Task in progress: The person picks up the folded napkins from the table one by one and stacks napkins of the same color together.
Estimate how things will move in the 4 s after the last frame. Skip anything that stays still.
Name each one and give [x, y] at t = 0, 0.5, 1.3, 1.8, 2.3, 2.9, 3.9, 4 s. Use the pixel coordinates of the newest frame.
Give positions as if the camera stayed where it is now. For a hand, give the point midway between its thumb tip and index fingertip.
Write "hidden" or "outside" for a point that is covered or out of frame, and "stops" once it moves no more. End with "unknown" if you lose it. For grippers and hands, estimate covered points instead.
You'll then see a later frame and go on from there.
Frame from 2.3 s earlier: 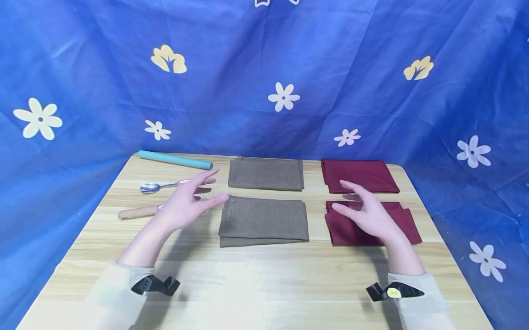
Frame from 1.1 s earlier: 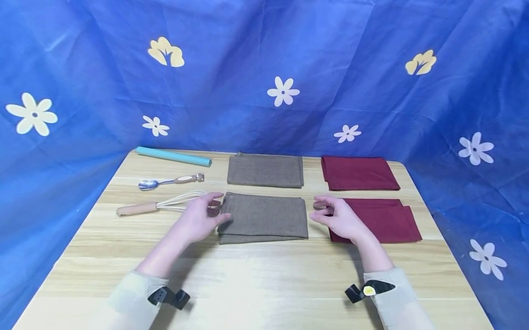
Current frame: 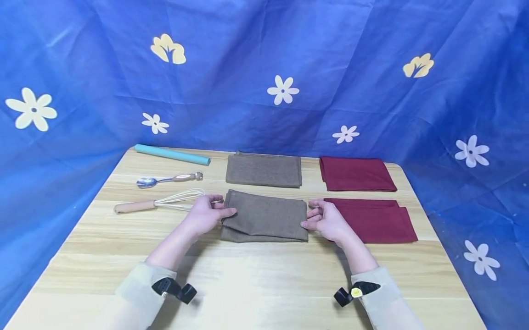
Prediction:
folded gray-brown napkin: [265, 217] [265, 219] [266, 220] [267, 220] [269, 215] [271, 202] [271, 171] [271, 169]
left hand: [213, 204] [216, 212] [219, 202] [218, 202] [220, 201] [219, 190] [218, 160] [218, 158]
right hand: [291, 214] [290, 217] [290, 215] [291, 210] [294, 206] [298, 193] [297, 163] [297, 162]

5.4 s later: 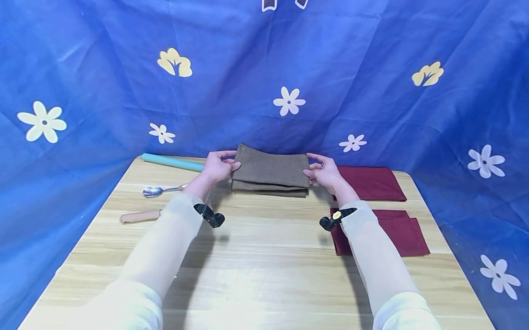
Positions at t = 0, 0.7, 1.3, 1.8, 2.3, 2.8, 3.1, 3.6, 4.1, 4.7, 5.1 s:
left hand: [225, 157] [225, 163] [225, 165] [225, 165] [225, 165] [224, 166] [224, 167] [224, 167] [223, 167] [221, 168] [225, 169]
right hand: [291, 163] [289, 171] [290, 171] [289, 170] [289, 170] [290, 172] [289, 172] [290, 172] [290, 172] [297, 174] [309, 176]

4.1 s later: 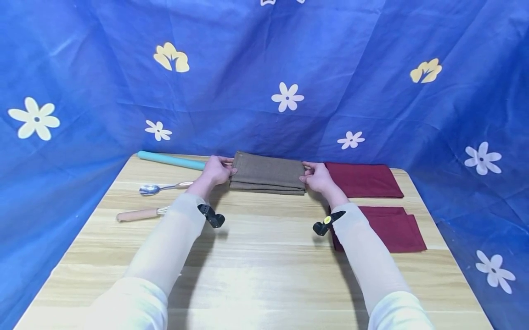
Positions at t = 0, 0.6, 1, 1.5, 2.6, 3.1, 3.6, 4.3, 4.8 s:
left hand: [221, 165] [218, 166] [223, 167] [243, 176] [292, 204] [301, 212] [314, 217] [324, 220] [328, 224]
right hand: [288, 170] [295, 172] [307, 174] [334, 177] [389, 200] [401, 213] [405, 220] [399, 224] [397, 225]

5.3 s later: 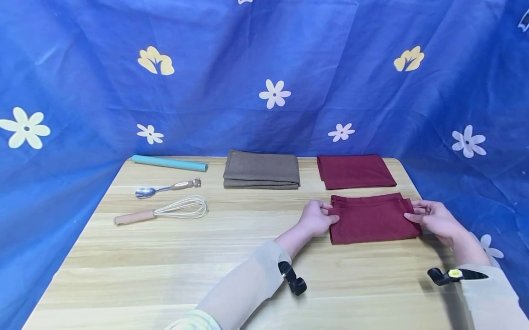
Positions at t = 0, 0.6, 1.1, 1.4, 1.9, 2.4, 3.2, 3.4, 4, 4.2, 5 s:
folded burgundy napkin: [374, 219] [376, 216] [375, 207] [373, 201] [369, 191] [364, 182] [354, 171] [357, 170] stops
left hand: [324, 214] [323, 208] [320, 199] [318, 192] [314, 182] [309, 173] [305, 164] [308, 164] [310, 168] [309, 170] [313, 168]
right hand: [391, 211] [393, 207] [397, 199] [397, 193] [392, 183] [387, 173] [372, 165] [374, 161] [378, 164] stops

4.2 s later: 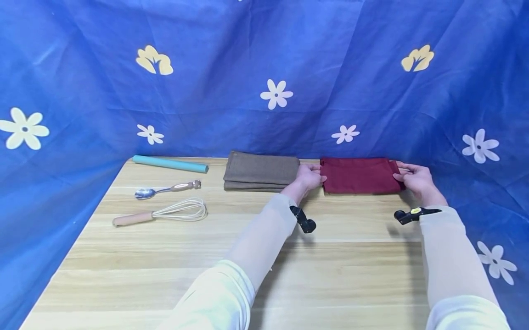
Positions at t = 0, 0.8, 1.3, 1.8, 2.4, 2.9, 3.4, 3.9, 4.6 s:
left hand: [312, 173] [316, 170] [314, 173] [313, 172] [314, 173] [314, 172] [312, 170] [309, 159] [289, 148]
right hand: [383, 170] [384, 167] [383, 171] [383, 171] [384, 174] [384, 172] [389, 167] [392, 161] [381, 149]

